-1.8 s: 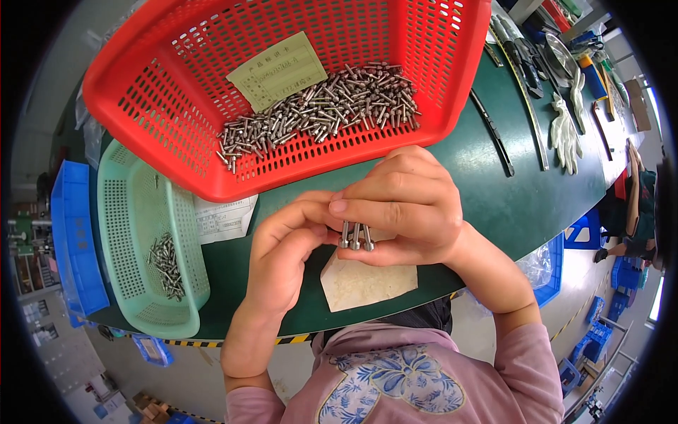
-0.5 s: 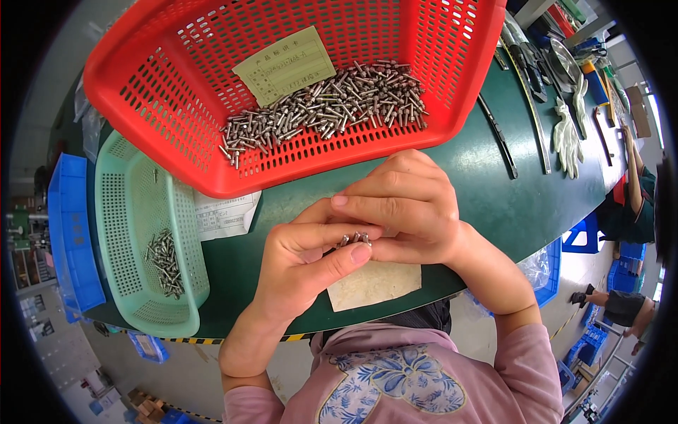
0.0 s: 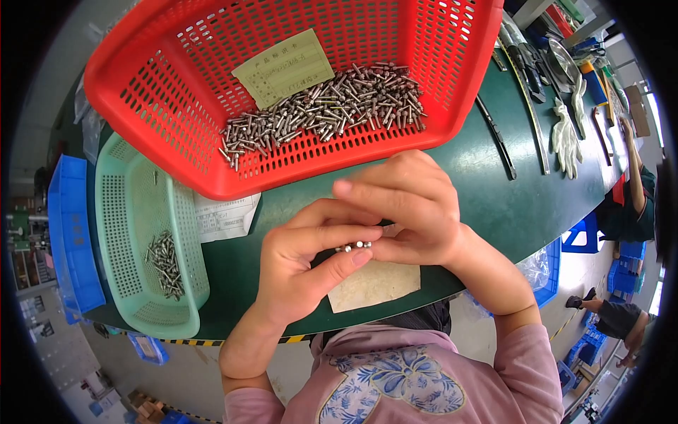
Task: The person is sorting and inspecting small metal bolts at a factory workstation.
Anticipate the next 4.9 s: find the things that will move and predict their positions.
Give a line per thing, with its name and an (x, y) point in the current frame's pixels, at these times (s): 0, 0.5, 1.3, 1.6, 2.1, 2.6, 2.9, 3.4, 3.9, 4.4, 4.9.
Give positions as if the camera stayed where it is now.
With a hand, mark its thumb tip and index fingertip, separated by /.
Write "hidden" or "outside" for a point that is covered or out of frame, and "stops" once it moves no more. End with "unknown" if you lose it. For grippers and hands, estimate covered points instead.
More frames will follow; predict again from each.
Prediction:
small bunch of steel bolts: (354, 246) (368, 262) (313, 228) (163, 281) hidden hidden hidden hidden hidden hidden hidden
small bunch of steel bolts: hidden hidden hidden hidden hidden hidden hidden hidden (296, 126) (356, 205) (357, 213)
left hand: (365, 254)/(376, 231) (354, 249)/(385, 226) (289, 223)/(297, 195) (168, 284)/(160, 278) (266, 156)/(253, 157) (280, 138)/(270, 139) (270, 141)/(265, 141) (313, 120)/(310, 116) (314, 117)/(308, 115) (333, 193)/(345, 201) (343, 206)/(350, 208)
right hand: (349, 241)/(342, 185) (356, 230)/(349, 170) (377, 199)/(367, 151) (364, 214)/(345, 180) (358, 207)/(344, 178) (356, 210)/(344, 183) (353, 212)/(344, 186) (350, 213)/(338, 185) (352, 201)/(344, 163) (349, 220)/(338, 178) (350, 227)/(335, 181)

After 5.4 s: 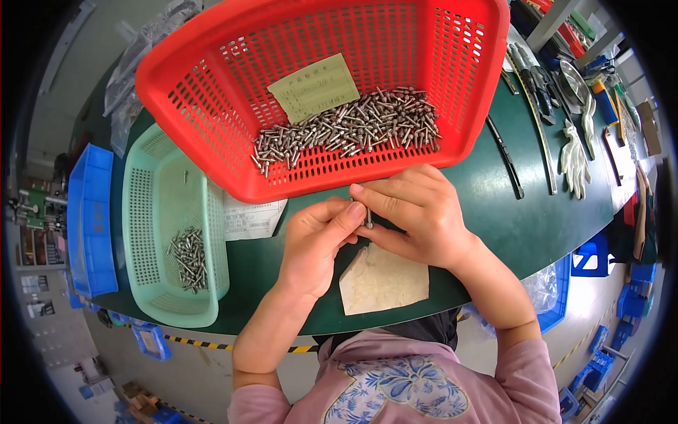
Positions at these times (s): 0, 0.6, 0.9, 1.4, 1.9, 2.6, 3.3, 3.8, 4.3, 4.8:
small bunch of steel bolts: (367, 217) (372, 234) (376, 234) (375, 230) (378, 261) (372, 261) (375, 262) (376, 250) (375, 244) (370, 243)
left hand: (350, 205)/(360, 211) (365, 228)/(374, 224) (369, 227)/(376, 225) (335, 215)/(360, 225) (366, 252)/(384, 240) (361, 254)/(383, 239) (365, 252)/(381, 244) (359, 249)/(378, 233) (324, 231)/(334, 215) (375, 257)/(390, 244)
right hand: (369, 227)/(357, 190) (367, 243)/(356, 204) (365, 241)/(358, 201) (366, 240)/(360, 206) (364, 278)/(351, 247) (364, 280)/(345, 241) (365, 282)/(348, 242) (366, 271)/(353, 232) (362, 259)/(356, 224) (363, 256)/(352, 222)

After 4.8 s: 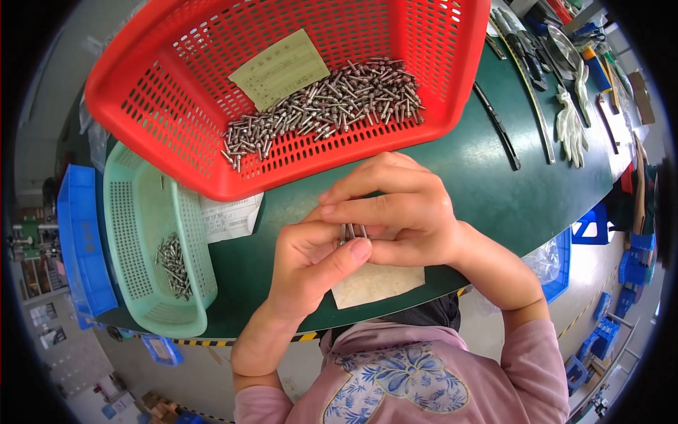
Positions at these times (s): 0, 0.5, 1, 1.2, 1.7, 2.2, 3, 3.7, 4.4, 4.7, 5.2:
small bunch of steel bolts: (354, 232) (354, 236) (354, 237) (353, 242) (373, 255) (374, 247) hidden hidden hidden hidden hidden
left hand: (360, 248)/(376, 231) (362, 248)/(381, 231) (363, 248)/(383, 230) (363, 249)/(380, 224) (359, 233)/(375, 217) (361, 226)/(372, 209) (199, 245)/(183, 226) (327, 129)/(318, 116) (323, 126)/(321, 120) (322, 127)/(320, 125) (306, 123)/(303, 122)

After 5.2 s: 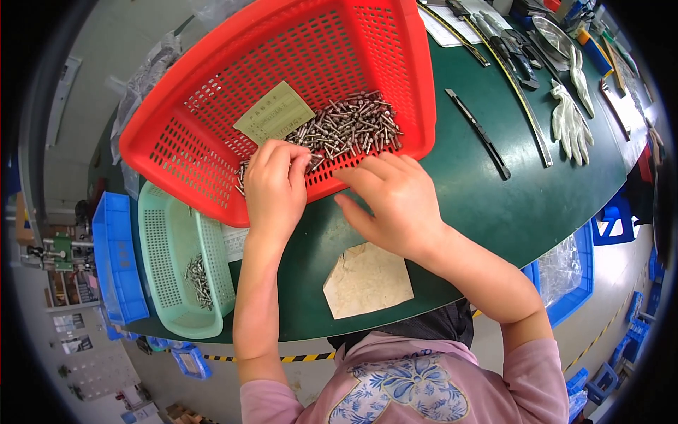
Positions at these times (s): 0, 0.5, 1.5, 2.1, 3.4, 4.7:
small bunch of steel bolts: (314, 159) (342, 218) (343, 242) (344, 258) (342, 259) (334, 257)
left hand: (304, 158)/(301, 157) (326, 213)/(323, 208) (309, 255)/(321, 237) (311, 266)/(326, 246) (337, 244)/(334, 236) (341, 251)/(331, 224)
right hand: (346, 201)/(343, 182) (334, 236)/(346, 229) (348, 243)/(334, 227) (346, 237)/(326, 223) (328, 281)/(338, 285) (336, 290)/(324, 281)

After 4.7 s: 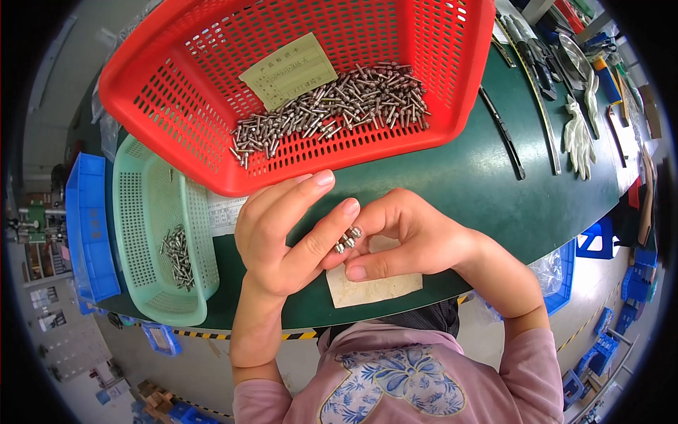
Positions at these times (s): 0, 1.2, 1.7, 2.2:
small bunch of steel bolts: (347, 240) (329, 226) (337, 216) (340, 216)
left hand: (354, 234)/(350, 201) (334, 213)/(332, 186) (345, 228)/(364, 219) (349, 228)/(365, 216)
right hand: (348, 278)/(334, 267) (346, 269)/(334, 256) (360, 216)/(351, 197) unknown

